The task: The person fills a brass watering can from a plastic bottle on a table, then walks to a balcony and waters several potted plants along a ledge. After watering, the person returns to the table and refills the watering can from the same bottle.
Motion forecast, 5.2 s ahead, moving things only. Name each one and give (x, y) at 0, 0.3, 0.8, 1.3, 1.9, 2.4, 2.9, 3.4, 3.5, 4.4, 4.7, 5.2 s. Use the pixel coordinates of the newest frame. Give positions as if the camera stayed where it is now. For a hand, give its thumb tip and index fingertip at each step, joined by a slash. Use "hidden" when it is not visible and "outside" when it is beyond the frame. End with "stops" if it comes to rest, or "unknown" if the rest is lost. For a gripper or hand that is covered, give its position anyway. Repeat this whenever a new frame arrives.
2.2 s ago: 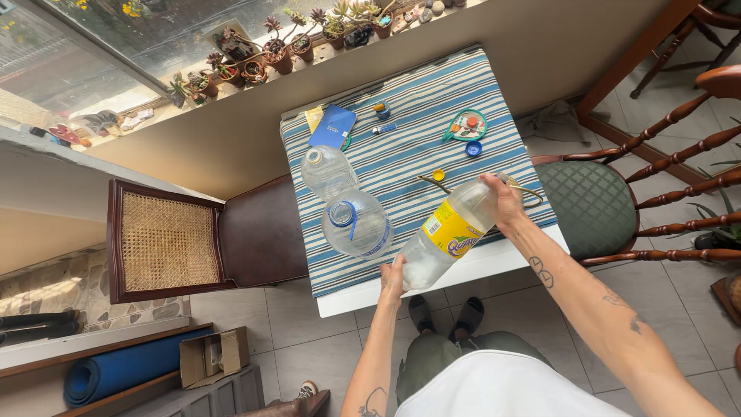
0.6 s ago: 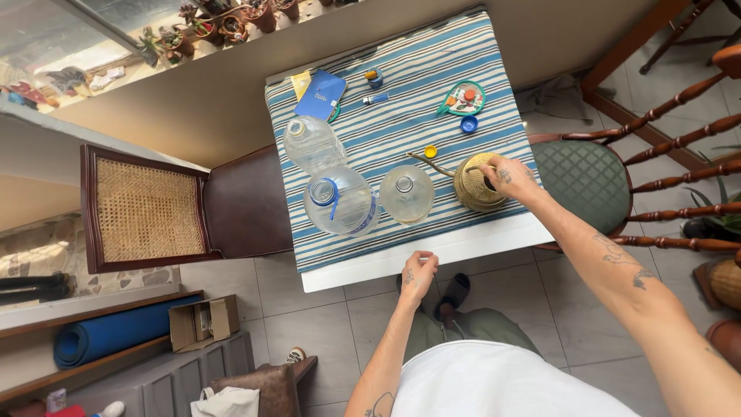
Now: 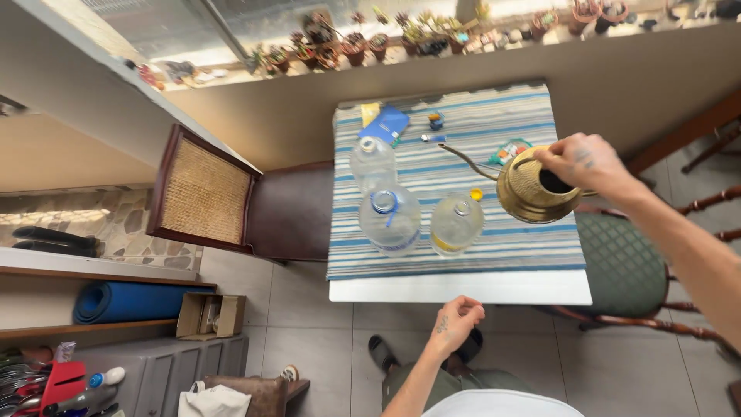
brass watering can: (538, 185) (462, 148) (188, 271) (90, 270) outside outside outside outside outside outside outside outside
left hand: (481, 309)/(482, 311) (426, 314)/(429, 312) (211, 340)/(227, 325) (86, 282)/(97, 275) outside/(15, 207) outside outside outside outside outside outside outside
right hand: (534, 152)/(547, 168) (443, 103)/(466, 108) (171, 230)/(212, 231) (74, 248)/(104, 251) outside outside outside outside outside outside outside outside

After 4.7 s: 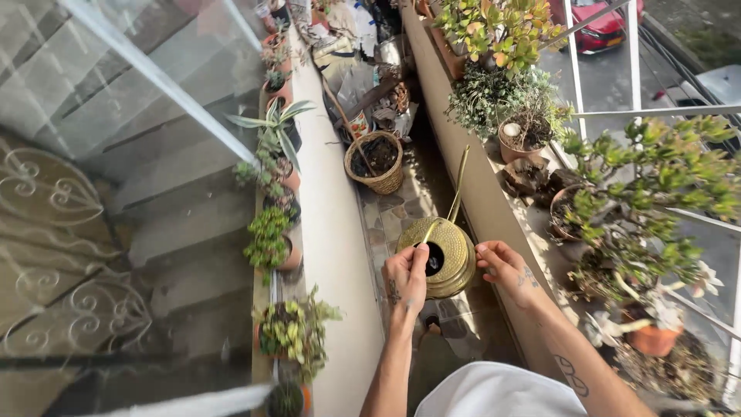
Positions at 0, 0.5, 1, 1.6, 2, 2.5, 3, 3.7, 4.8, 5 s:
brass watering can: (435, 256) (420, 148) (436, 123) (436, 140) (436, 149) (434, 153) (436, 157) (437, 166) (477, 222) (491, 240)
left hand: (424, 246)/(424, 273) (421, 129)/(423, 143) (443, 84)/(443, 101) (450, 105)/(446, 122) (451, 111)/(447, 128) (449, 114)/(446, 130) (445, 126)/(442, 142) (446, 139)/(442, 154) (503, 199)/(489, 216) (517, 216)/(508, 234)
right hand: (478, 248)/(476, 250) (447, 157)/(448, 174) (458, 134)/(458, 151) (468, 143)/(454, 176) (468, 157)/(450, 187) (467, 159)/(449, 189) (465, 155)/(459, 188) (468, 164)/(464, 195) (514, 237)/(490, 259) (529, 244)/(505, 270)

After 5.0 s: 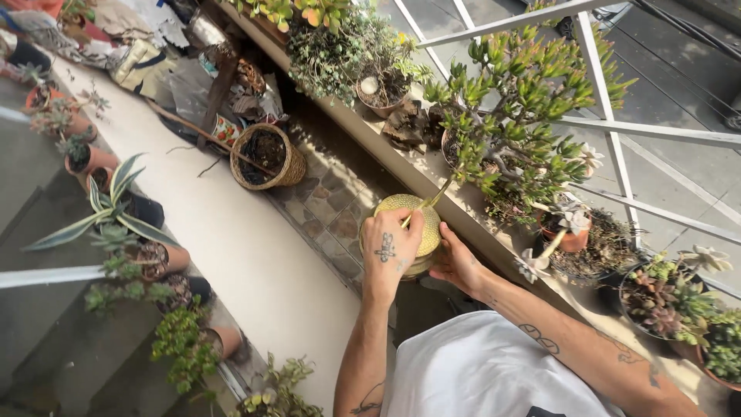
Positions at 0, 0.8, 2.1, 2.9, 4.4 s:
brass watering can: (405, 235) (418, 256) (417, 260) (435, 279) (442, 289)
left hand: (414, 213)/(415, 232) (426, 228)/(432, 240) (430, 239)/(434, 249) (469, 272)/(465, 284) (467, 290)/(468, 305)
right hand: (441, 218)/(434, 240) (454, 234)/(442, 250) (453, 241)/(448, 255) (479, 280)/(469, 288) (484, 294)/(477, 300)

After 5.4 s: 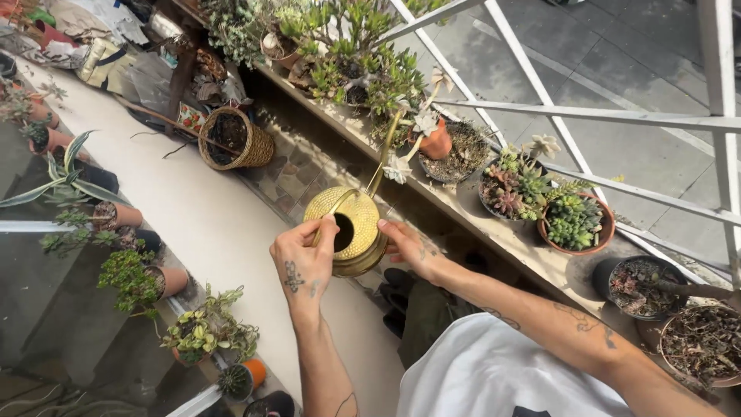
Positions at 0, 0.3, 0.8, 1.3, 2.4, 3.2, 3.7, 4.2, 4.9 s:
brass watering can: (345, 232) (343, 244) (386, 257) (403, 249) (386, 275) (377, 259) (375, 246) (376, 255) (392, 271)
left hand: (328, 221)/(337, 232) (330, 240)/(341, 250) (392, 242)/(400, 255) (414, 226)/(420, 240) (383, 257)/(395, 270) (372, 244)/(386, 255) (372, 227)/(385, 242) (374, 237)/(386, 255) (413, 256)/(403, 285)
right hand: (373, 216)/(384, 223) (372, 230)/(382, 236) (420, 243)/(423, 258) (443, 230)/(445, 247) (438, 141)/(433, 123) (450, 147)/(449, 142) (452, 147)/(451, 144) (456, 140)/(455, 138) (531, 168)/(536, 163)

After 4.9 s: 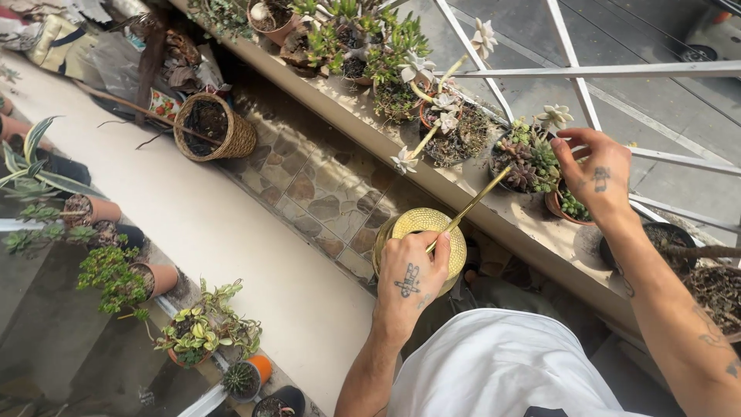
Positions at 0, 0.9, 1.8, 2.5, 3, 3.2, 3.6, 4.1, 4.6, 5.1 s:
brass watering can: (420, 249) (539, 302) (542, 331) (562, 344) (551, 334) (555, 340) (543, 338) (556, 332) (583, 361) (584, 374)
left hand: (443, 233)/(432, 264) (548, 264)/(540, 251) (569, 309)/(558, 291) (602, 329)/(589, 312) (652, 348)/(640, 331) (649, 351)/(638, 334) (632, 349)/(621, 334) (639, 346)/(630, 331) (682, 383)/(674, 369) (695, 412)/(685, 397)
right hand: (553, 141)/(556, 136) (544, 246)/(534, 261) (565, 306)/(542, 299) (586, 323)/(561, 309) (579, 316)/(556, 307) (586, 326)/(565, 313) (570, 316)/(550, 305) (578, 312)/(557, 300) (618, 354)/(593, 335) (621, 365)/(587, 351)

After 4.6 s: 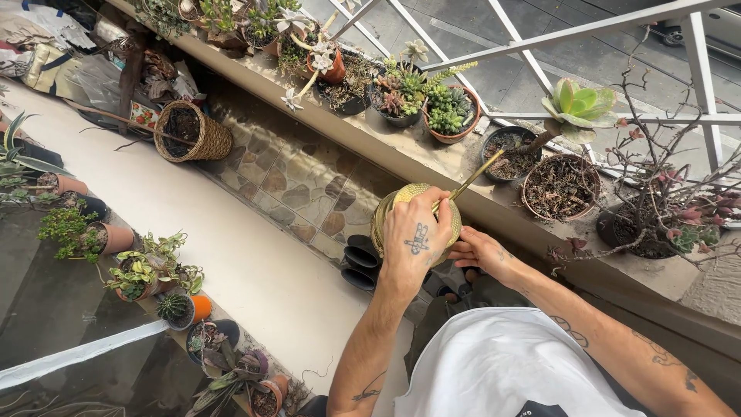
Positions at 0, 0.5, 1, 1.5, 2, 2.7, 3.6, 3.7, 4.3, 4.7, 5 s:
brass watering can: (416, 226) (419, 237) (419, 247) (469, 271) (503, 301) (503, 315) (512, 304) (521, 303) (554, 302) stops
left hand: (444, 200)/(449, 198) (455, 222)/(460, 220) (453, 237)/(458, 234) (505, 259)/(507, 255) (553, 289)/(551, 284) (556, 302)/(553, 297) (557, 298)/(553, 291) (565, 301)/(563, 294) (635, 312)/(629, 306) (644, 314)/(637, 308) (643, 312)/(638, 305)
right hand: (459, 227)/(457, 227) (463, 237)/(455, 242) (462, 237)/(453, 253) (505, 257)/(499, 267) (541, 285)/(529, 290) (537, 288)/(525, 295) (549, 283)/(537, 280) (561, 292)/(549, 287) (592, 302)/(574, 295) stops

